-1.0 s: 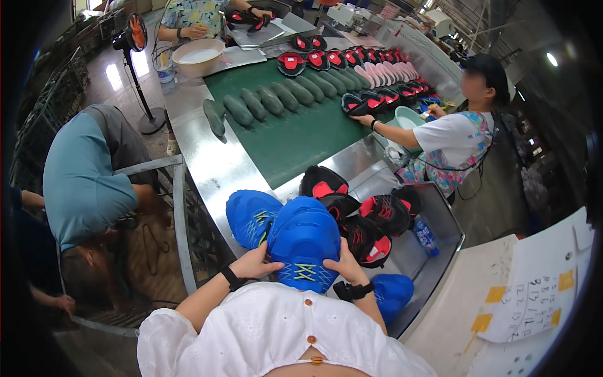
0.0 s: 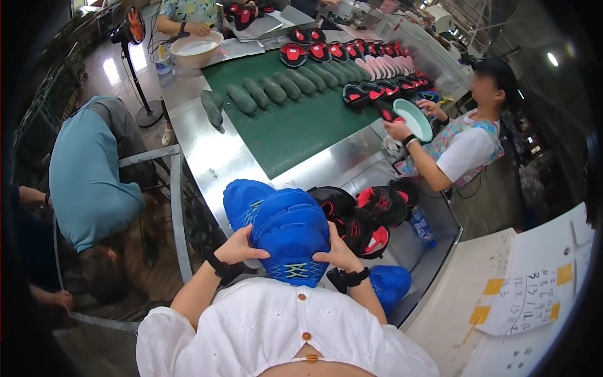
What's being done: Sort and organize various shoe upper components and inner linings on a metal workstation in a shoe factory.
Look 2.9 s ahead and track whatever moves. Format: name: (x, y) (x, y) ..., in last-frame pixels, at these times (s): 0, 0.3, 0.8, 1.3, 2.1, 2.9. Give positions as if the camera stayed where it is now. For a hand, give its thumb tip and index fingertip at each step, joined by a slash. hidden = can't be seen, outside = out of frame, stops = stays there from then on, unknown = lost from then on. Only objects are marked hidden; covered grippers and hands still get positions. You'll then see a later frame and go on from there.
stack of blue shoe uppers: (290, 236) (288, 235) (282, 239) (279, 241) (196, 272) (204, 262)
left hand: (270, 255)/(269, 222) (273, 249)/(263, 226) (270, 262)/(258, 232) (267, 268)/(265, 246) (172, 290)/(183, 266) (182, 274)/(189, 252)
right hand: (311, 258)/(319, 220) (309, 251)/(316, 223) (306, 253)/(310, 219) (307, 253)/(304, 218) (329, 226)/(348, 197) (319, 225)/(327, 203)

